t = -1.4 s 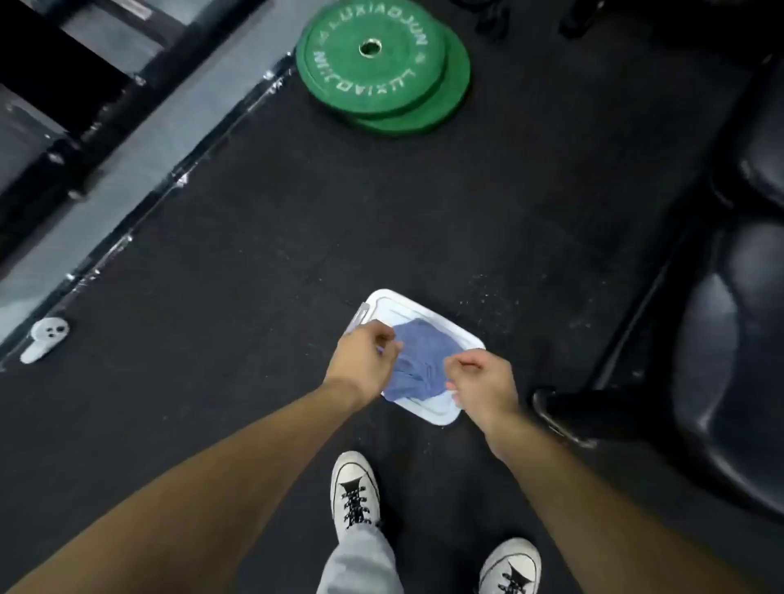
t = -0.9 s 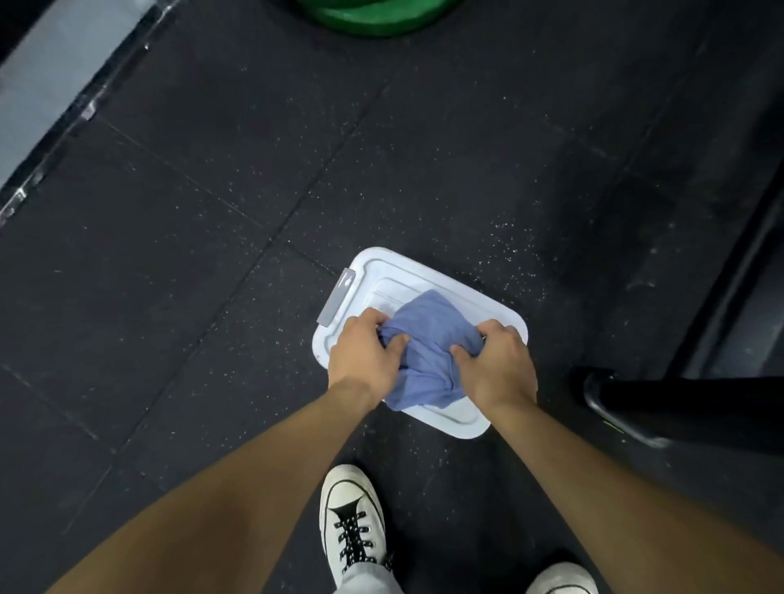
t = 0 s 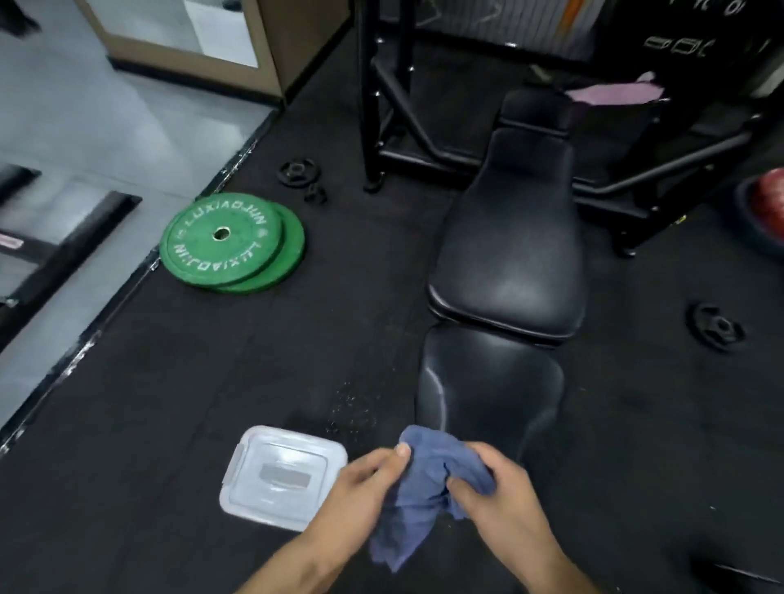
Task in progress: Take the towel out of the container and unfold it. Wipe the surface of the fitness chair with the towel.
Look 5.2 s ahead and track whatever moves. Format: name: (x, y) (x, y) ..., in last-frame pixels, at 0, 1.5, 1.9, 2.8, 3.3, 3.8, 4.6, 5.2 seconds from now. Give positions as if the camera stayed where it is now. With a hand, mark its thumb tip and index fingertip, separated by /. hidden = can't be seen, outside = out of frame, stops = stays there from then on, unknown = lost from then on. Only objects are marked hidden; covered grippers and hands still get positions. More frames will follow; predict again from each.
blue towel: (423, 487) (527, 392) (504, 405) (491, 401) (510, 365) (496, 374) (474, 472) (442, 347)
left hand: (416, 453)/(421, 472) (471, 412)/(472, 421) (460, 453)/(450, 452) (468, 416)/(464, 431) (482, 366)/(482, 358) (434, 473)/(416, 471) (400, 518)/(418, 489) (397, 492)/(419, 468)
right hand: (451, 484)/(445, 467) (516, 339)/(517, 336) (492, 341)/(496, 340) (485, 361)/(478, 335) (506, 323)/(496, 324) (483, 393)/(460, 374) (480, 532)/(436, 509) (419, 351)/(408, 340)

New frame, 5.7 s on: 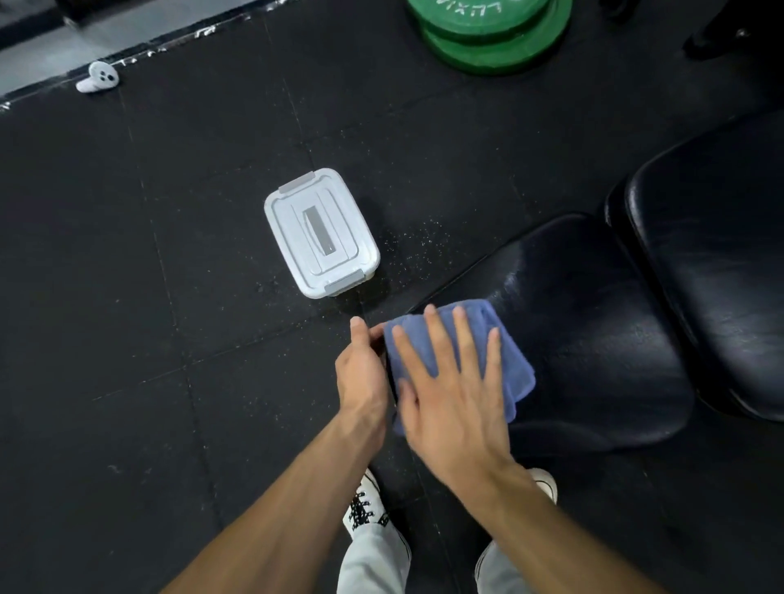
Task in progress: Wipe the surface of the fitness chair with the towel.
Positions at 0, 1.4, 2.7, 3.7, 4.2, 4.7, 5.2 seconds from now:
blue towel: (458, 364) (575, 249) (645, 349) (718, 219) (689, 181) outside (773, 202)
left hand: (356, 321)/(398, 327) (401, 327)/(399, 318) (527, 287)/(516, 262) (663, 281)/(642, 233) (654, 289)/(638, 233) (680, 280)/(675, 249) (701, 275)/(675, 231)
right hand: (405, 382)/(407, 325) (521, 259)/(527, 223) (615, 362)/(641, 307) (685, 243)/(660, 202) (650, 212)/(631, 175) (782, 393)/(761, 336) (724, 221)/(715, 172)

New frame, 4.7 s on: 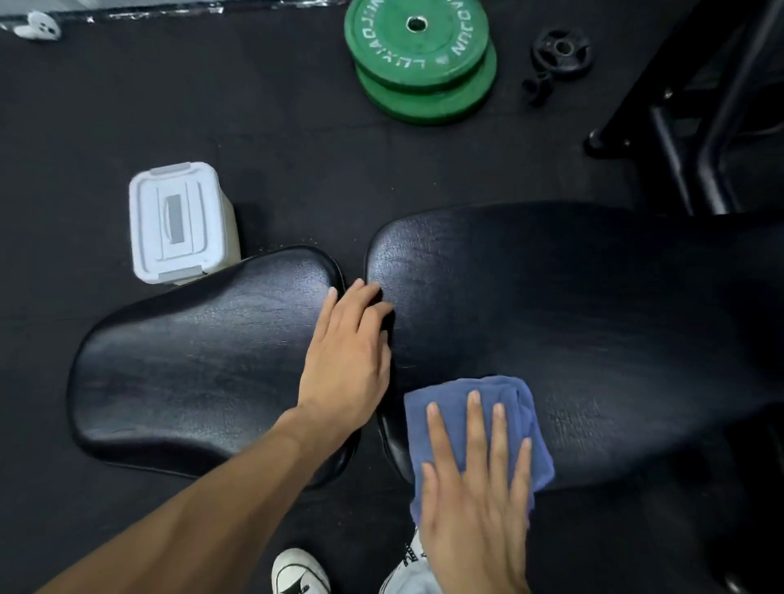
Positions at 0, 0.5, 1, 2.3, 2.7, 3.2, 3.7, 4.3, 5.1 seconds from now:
blue towel: (475, 443) (488, 284) (484, 248) (551, 242) (556, 243) (635, 426) (625, 334) (621, 248) (684, 320)
left hand: (376, 335)/(382, 305) (398, 334)/(399, 289) (399, 340)/(398, 289) (480, 338)/(473, 298) (481, 336)/(473, 298) (484, 336)/(475, 298) (541, 325)/(536, 280) stops
right hand: (434, 466)/(444, 407) (442, 290)/(451, 244) (440, 260)/(451, 213) (511, 249)/(518, 204) (521, 257)/(526, 212) (598, 448)/(605, 392) (585, 343)/(593, 293) (587, 257)/(592, 214) (644, 324)/(652, 275)

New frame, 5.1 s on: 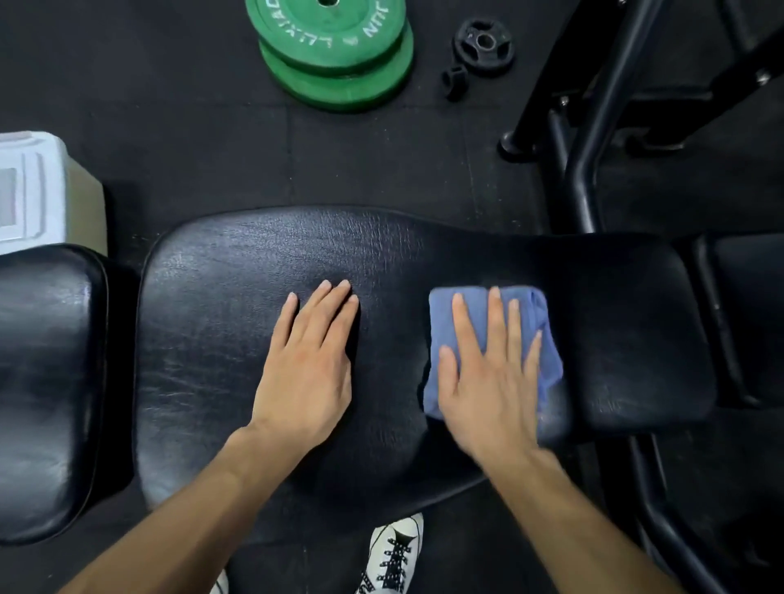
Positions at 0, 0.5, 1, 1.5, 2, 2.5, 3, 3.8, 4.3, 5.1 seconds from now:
blue towel: (491, 349) (497, 245) (540, 405) (537, 338) (554, 261) (607, 420) (617, 270) (655, 414) (684, 317) (696, 368)
left hand: (333, 353)/(347, 299) (435, 304)/(430, 255) (433, 304)/(438, 263) (440, 305)/(439, 264) (442, 303)/(442, 265) (543, 316)/(549, 273) (539, 321)/(542, 275) (569, 317)/(565, 278) (598, 321)/(595, 276) (602, 320)/(596, 275)
right hand: (452, 351)/(470, 298) (460, 242)/(470, 203) (498, 421)/(516, 364) (495, 332)/(522, 287) (518, 261)/(526, 223) (575, 429)/(588, 384) (582, 260)/(592, 225) (626, 426)/(639, 382) (660, 312)/(674, 273) (664, 372)/(683, 335)

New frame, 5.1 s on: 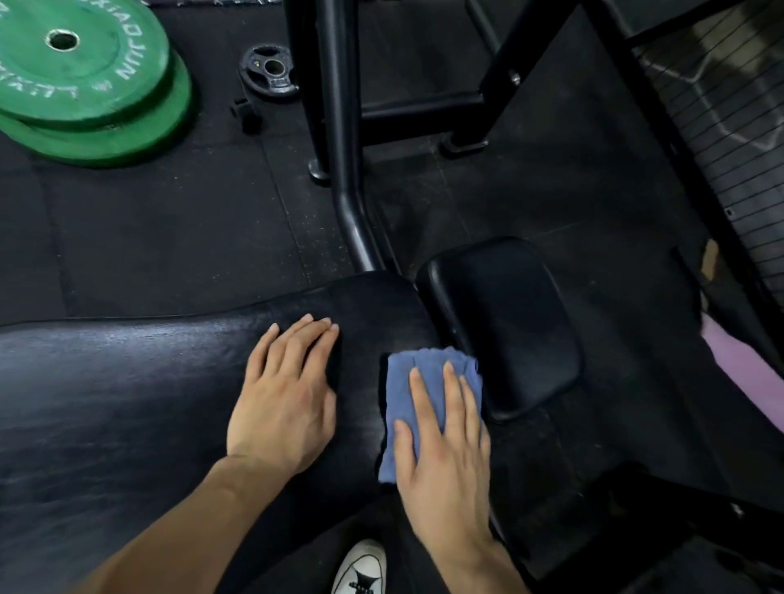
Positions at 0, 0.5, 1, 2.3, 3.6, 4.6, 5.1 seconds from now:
blue towel: (431, 409) (488, 371) (488, 299) (527, 287) (535, 354) (513, 406) (569, 375)
left hand: (323, 386)/(326, 330) (421, 351)/(412, 309) stops
right hand: (401, 422)/(419, 374) (485, 386)/(489, 338) (462, 290)/(469, 257) (496, 267)/(518, 236) (500, 336)/(527, 303) (549, 389)/(531, 392) (591, 324)/(567, 326)

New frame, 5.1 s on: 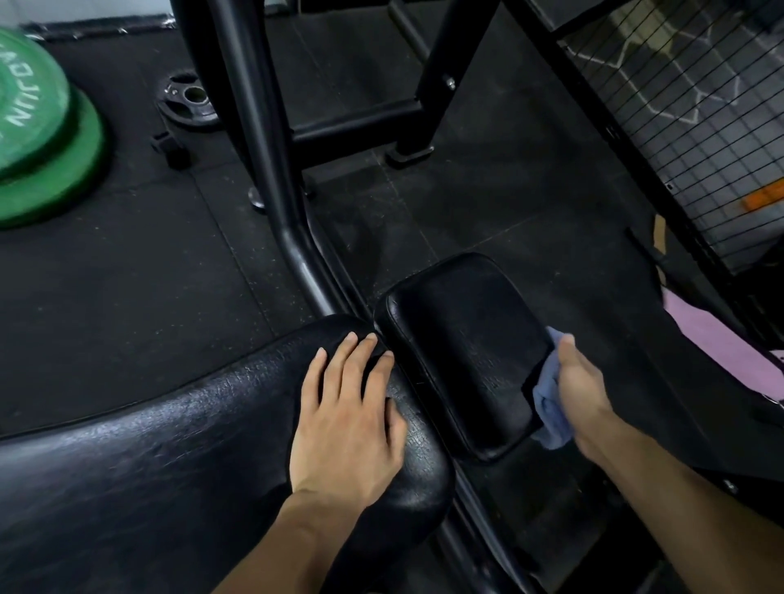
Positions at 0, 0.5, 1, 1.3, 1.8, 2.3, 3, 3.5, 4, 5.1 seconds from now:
blue towel: (551, 392) (540, 354) (484, 286) (452, 276) (412, 309) (369, 352) (347, 343) (368, 540) (357, 391) (256, 453)
left hand: (389, 403)/(379, 358) (426, 384)/(409, 344) (430, 386)/(415, 339) (424, 386)/(418, 343) (361, 420)/(376, 394) (291, 441)/(281, 391) (285, 439)/(282, 389) (273, 446)/(273, 388) (252, 447)/(268, 384) (93, 503)/(140, 419)
right hand: (565, 336)/(541, 339) (548, 295)/(531, 300) (474, 225)/(463, 247) (406, 250)/(407, 279) (376, 306)/(371, 326) (323, 393)/(322, 332) (317, 350)/(315, 307) (328, 581)/(346, 508) (304, 424)/(318, 355) (183, 467)/(216, 403)

